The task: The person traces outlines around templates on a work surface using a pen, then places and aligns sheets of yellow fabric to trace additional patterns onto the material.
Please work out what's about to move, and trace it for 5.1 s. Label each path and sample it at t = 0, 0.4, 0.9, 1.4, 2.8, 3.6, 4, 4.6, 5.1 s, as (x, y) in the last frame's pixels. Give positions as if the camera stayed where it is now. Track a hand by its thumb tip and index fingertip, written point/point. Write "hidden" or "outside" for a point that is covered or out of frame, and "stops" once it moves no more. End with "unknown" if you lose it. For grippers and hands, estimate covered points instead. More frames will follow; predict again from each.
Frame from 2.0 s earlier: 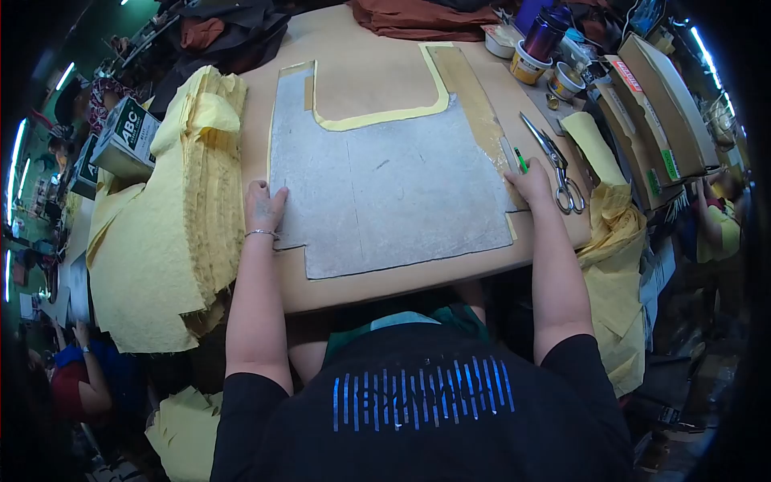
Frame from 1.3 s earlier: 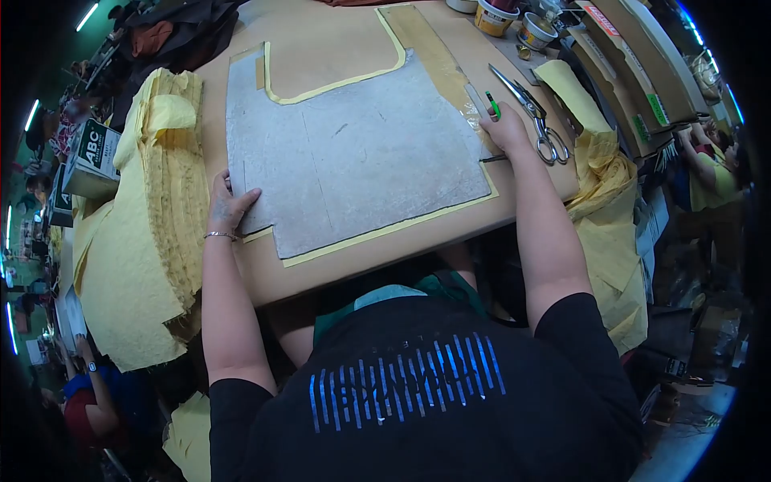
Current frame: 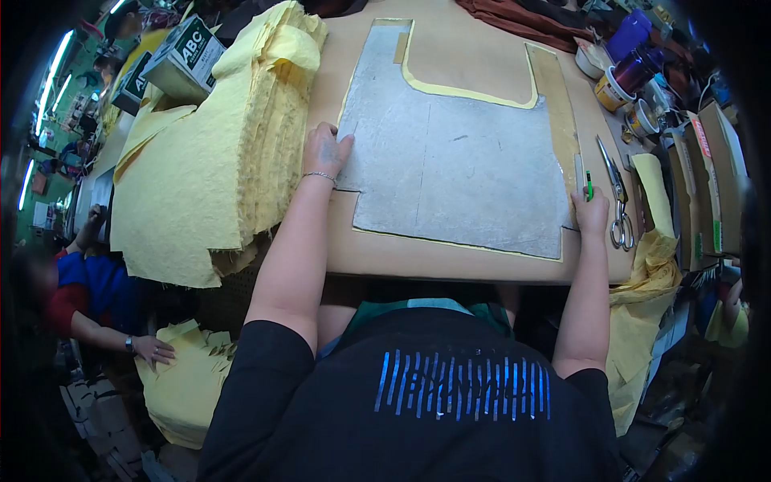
grey U-notched pattern template: (452, 157) (458, 154) (461, 154) (461, 154) (451, 156) (468, 152) stops
left hand: (351, 141)/(333, 133) (355, 141)/(338, 128) (358, 146)/(342, 124) (360, 146)/(333, 117) (345, 143)/(327, 135) (358, 150)/(340, 139) (359, 151)/(341, 138) (360, 154)/(339, 137) (344, 143)/(337, 145)

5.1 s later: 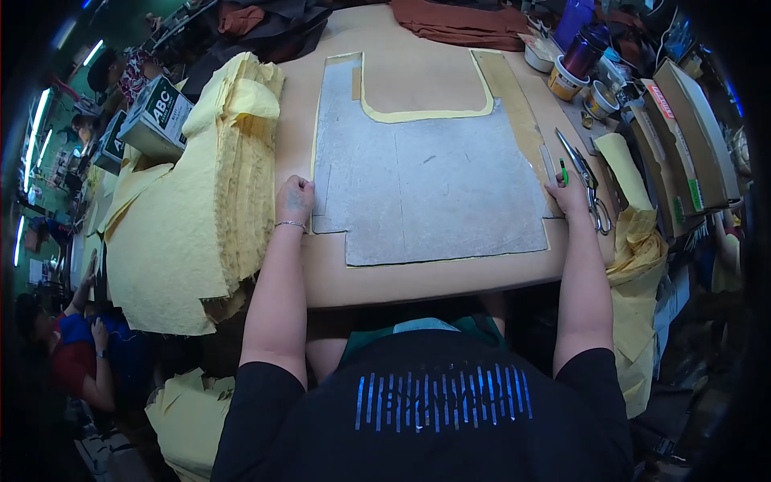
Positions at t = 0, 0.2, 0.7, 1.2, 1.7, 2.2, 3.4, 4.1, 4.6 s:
green pen: (564, 174) (565, 174) (566, 174) (455, 150) (346, 193) (345, 193) (345, 192) (348, 190) (552, 137)
yellow U-notched fabric sheet: (428, 114) (427, 114) (423, 115) (424, 114) (423, 107) (428, 133) (430, 146) (443, 116) (443, 116)
left hand: (311, 184)/(305, 187) (312, 189)/(308, 186) (316, 209)/(315, 196) (312, 173)/(308, 172) (315, 71)/(312, 72) (334, 58)/(332, 58) (348, 59)/(347, 54) (315, 140)/(315, 139) (466, 113)/(463, 111)
right hand: (545, 186)/(559, 181) (545, 186)/(558, 180) (548, 186)/(559, 180) (459, 156)/(461, 153) (358, 194)/(357, 188) (361, 194)/(355, 187) (361, 193)/(356, 187) (366, 187)/(364, 185) (547, 145)/(557, 146)

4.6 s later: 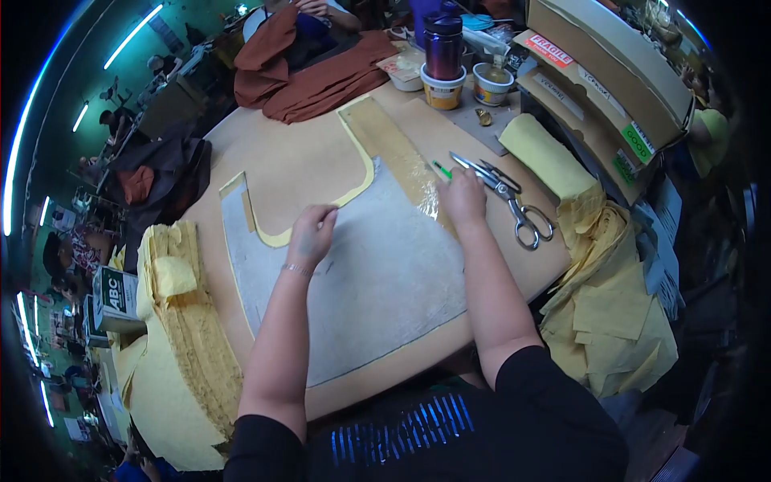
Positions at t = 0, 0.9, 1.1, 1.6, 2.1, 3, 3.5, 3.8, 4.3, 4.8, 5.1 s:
green pen: (443, 171) (437, 175) (438, 176) (455, 161) (318, 365) (390, 337) (420, 322) (318, 382) (382, 340) (492, 264) (495, 267)
yellow U-notched fabric sheet: (340, 201) (290, 233) (312, 220) stops
left hand: (334, 212)/(333, 209) (360, 143)/(359, 145) (360, 151)/(350, 141) (247, 329)/(232, 312) (289, 359)/(251, 319) unknown
right hand: (441, 185)/(453, 177) (435, 191)/(447, 184) (433, 191)/(446, 183) (436, 159)/(435, 161) (304, 354)/(313, 362) (376, 351)/(382, 343) (405, 327)/(411, 322) (307, 391)/(310, 385) (370, 354)/(372, 347) (478, 261)/(481, 261) (481, 263)/(484, 264)

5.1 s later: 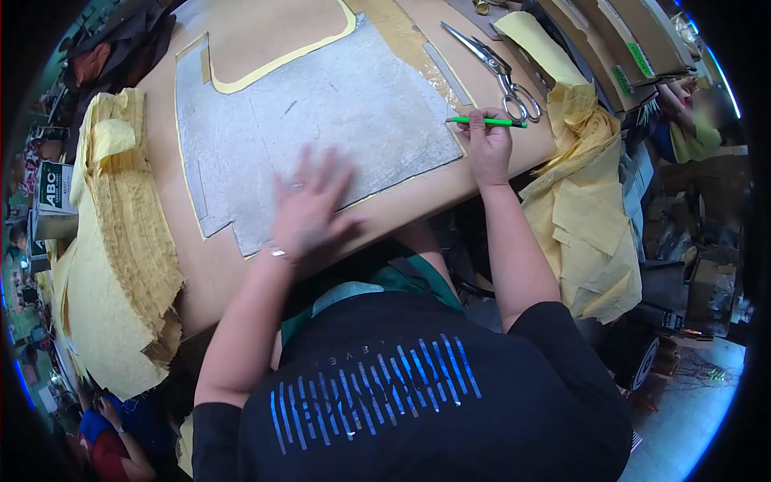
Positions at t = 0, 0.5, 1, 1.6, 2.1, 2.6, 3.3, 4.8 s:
green pen: (487, 120) (480, 124) (484, 133) (503, 155) (481, 108) (476, 104) (519, 115) (177, 205)
left hand: (360, 222)/(347, 167) (451, 192)/(445, 144) (451, 193)/(445, 146) (451, 192)/(443, 145) (452, 185)/(445, 143) unknown
right hand: (472, 112)/(473, 118) (461, 117)/(466, 122) (462, 126)/(469, 131) (484, 148)/(487, 153) (467, 100)/(470, 107) (460, 99)/(465, 106) (513, 104)/(510, 104) (179, 226)/(185, 214)

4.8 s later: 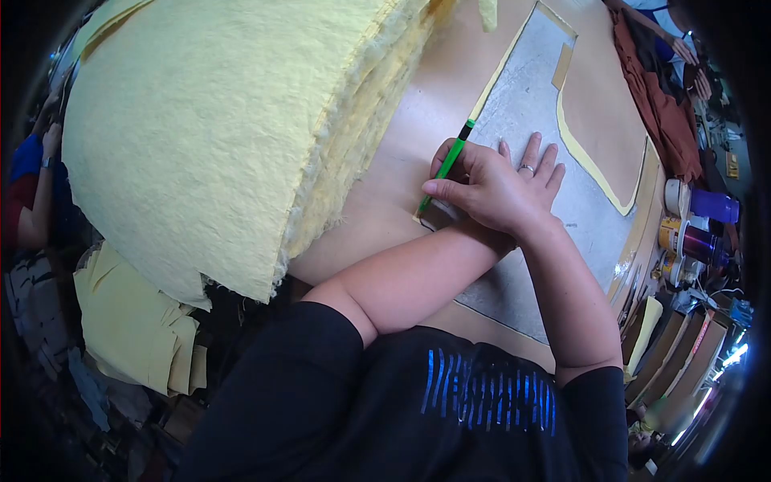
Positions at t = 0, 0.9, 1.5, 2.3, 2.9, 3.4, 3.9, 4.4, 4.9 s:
green pen: (448, 164) (555, 1) (463, 134) (529, 57) (580, 15) (581, 22) (572, 4) (567, 0) (605, 48)
left hand: (554, 222)/(561, 166) (557, 217)/(562, 166) (559, 196)/(556, 155) (555, 213)/(557, 163) (555, 218)/(562, 168) (571, 66)/(568, 50) (562, 45)/(562, 32) (563, 45)/(562, 33) unknown
right hand: (427, 190)/(439, 179) (542, 3)/(546, 4) (445, 161)/(450, 150) (511, 62)/(514, 59) (565, 6)/(571, 11) (573, 11)/(572, 18) outside/(562, 2) outside (595, 38)/(595, 42)

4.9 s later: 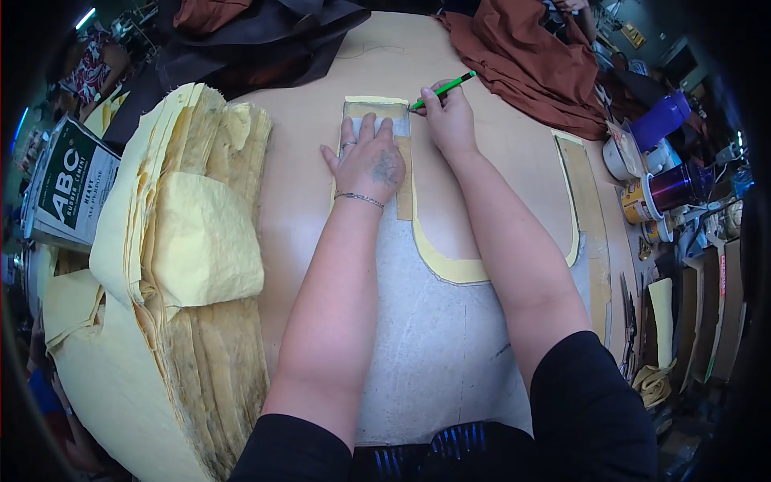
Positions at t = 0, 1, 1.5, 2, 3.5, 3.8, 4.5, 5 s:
green pen: (443, 89) (445, 95) (436, 237) (599, 256) (567, 261) (638, 240) (612, 244) (629, 245)
right hand: (424, 89)/(429, 91) (425, 95)/(429, 95) (417, 254)/(427, 244) (583, 260)/(583, 259) (548, 268)/(550, 268) (624, 247)/(625, 241) (610, 255)/(610, 258) (623, 246)/(620, 251)

